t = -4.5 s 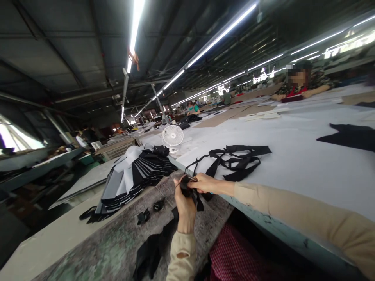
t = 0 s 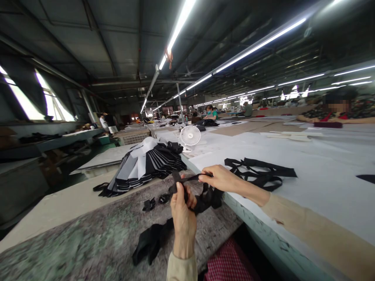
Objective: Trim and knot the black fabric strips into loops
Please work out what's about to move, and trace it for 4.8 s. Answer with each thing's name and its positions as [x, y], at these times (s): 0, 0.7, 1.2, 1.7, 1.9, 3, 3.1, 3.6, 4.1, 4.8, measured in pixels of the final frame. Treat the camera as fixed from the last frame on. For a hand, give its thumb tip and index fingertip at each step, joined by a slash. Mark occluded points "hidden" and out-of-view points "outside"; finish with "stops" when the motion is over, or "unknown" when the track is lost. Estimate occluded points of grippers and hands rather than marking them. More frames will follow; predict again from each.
blue-handled thread snips: [207, 174] [212, 180] [217, 186] [215, 190] [210, 181] hidden hidden hidden hidden hidden
long knotted black fabric strip: [191, 180] [199, 199] [198, 192] [198, 194] [201, 195] [193, 195] [191, 194] [190, 197] [190, 193] [189, 192]
left hand: [183, 182]/[187, 178] [192, 188]/[195, 193] [194, 196]/[198, 196] [188, 201]/[201, 192] [202, 203]/[210, 196] [199, 191]/[189, 189] [196, 190]/[189, 192] [189, 193]/[184, 197] [193, 193]/[187, 197] [190, 193]/[191, 191]
right hand: [200, 177]/[203, 183] [193, 187]/[194, 192] [194, 173]/[197, 187] [192, 185]/[198, 189] [194, 176]/[194, 183] [190, 185]/[196, 186] [189, 184]/[196, 186] [193, 187]/[189, 188] [198, 193]/[197, 195] [196, 194]/[194, 194]

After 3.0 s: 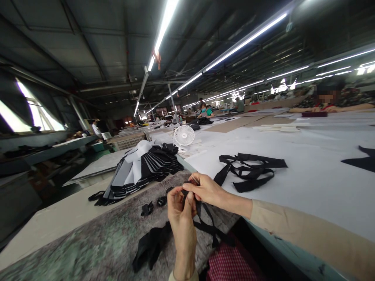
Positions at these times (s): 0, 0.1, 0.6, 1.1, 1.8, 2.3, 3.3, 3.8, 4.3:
long knotted black fabric strip: [189, 195] [187, 195] [186, 197] [186, 194] [186, 193] [189, 191] [207, 162] [215, 167] [228, 176]
short black fabric offcut: [194, 208] [194, 208] [194, 208] [194, 208] [194, 208] [194, 208] [194, 208] [191, 207] [181, 204]
left hand: [192, 191]/[183, 190] [189, 191]/[183, 193] [182, 194]/[178, 199] [186, 193]/[181, 198] [184, 194]/[185, 192] [188, 193]/[187, 193] [170, 200]/[169, 199] [188, 213]/[180, 203] [176, 210]/[179, 205]
right hand: [183, 186]/[190, 187] [183, 185]/[190, 187] [186, 188]/[183, 189] [192, 193]/[191, 195] [190, 195]/[188, 194] unknown

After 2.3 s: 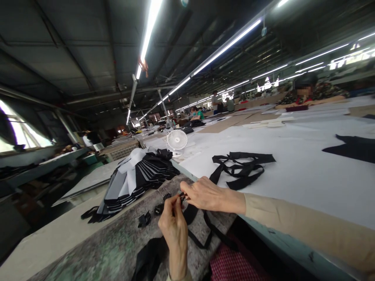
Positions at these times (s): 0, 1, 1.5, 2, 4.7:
blue-handled thread snips: hidden [212, 151] hidden hidden [225, 154]
long knotted black fabric strip: [182, 197] [197, 165] [211, 168] [227, 171] [227, 171]
wide black fabric strip: [150, 258] [150, 258] [150, 258] [150, 258] [181, 180]
short black fabric offcut: [190, 214] [190, 214] [188, 212] [177, 211] [147, 255]
left hand: [180, 199]/[180, 198] [164, 208]/[163, 207] [185, 218]/[177, 210] [173, 217]/[176, 212] unknown

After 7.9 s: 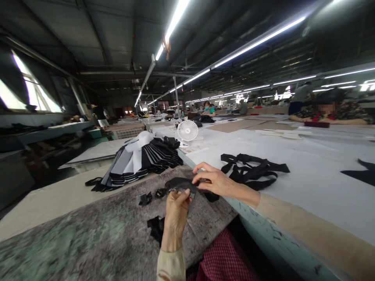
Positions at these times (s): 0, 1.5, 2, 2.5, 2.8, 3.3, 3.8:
blue-handled thread snips: [204, 181] hidden hidden hidden [249, 145] [251, 145] [253, 145]
wide black fabric strip: [181, 185] [191, 169] [177, 186] [221, 176] [261, 166] stops
left hand: [188, 188]/[184, 193] [122, 182]/[118, 184] unknown
right hand: [199, 185]/[194, 180] [234, 149]/[232, 152] [288, 146]/[286, 147] unknown

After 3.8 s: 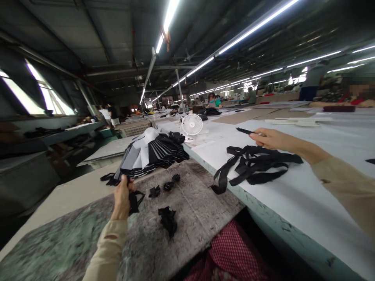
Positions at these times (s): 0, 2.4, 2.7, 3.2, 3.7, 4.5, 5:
blue-handled thread snips: [260, 136] [233, 155] [232, 156] hidden hidden hidden hidden
short black fabric offcut: [168, 220] [168, 220] [168, 220] [183, 196] [211, 179] [213, 191] hidden
left hand: [123, 175]/[130, 182] [161, 178]/[157, 177] [156, 177]/[154, 177] [176, 196]/[173, 197] [201, 185]/[196, 188] [200, 183]/[198, 181] unknown
right hand: [251, 135]/[253, 142] [227, 158]/[223, 158] [228, 159]/[222, 158] [216, 166]/[214, 170] [209, 169]/[214, 175] [212, 199]/[214, 202] [239, 152]/[236, 154]

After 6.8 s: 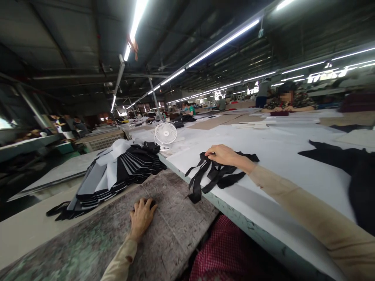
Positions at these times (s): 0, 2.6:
long knotted black fabric strip: [216, 172] [209, 176]
right hand: [210, 157]/[206, 157] [198, 160]/[201, 164]

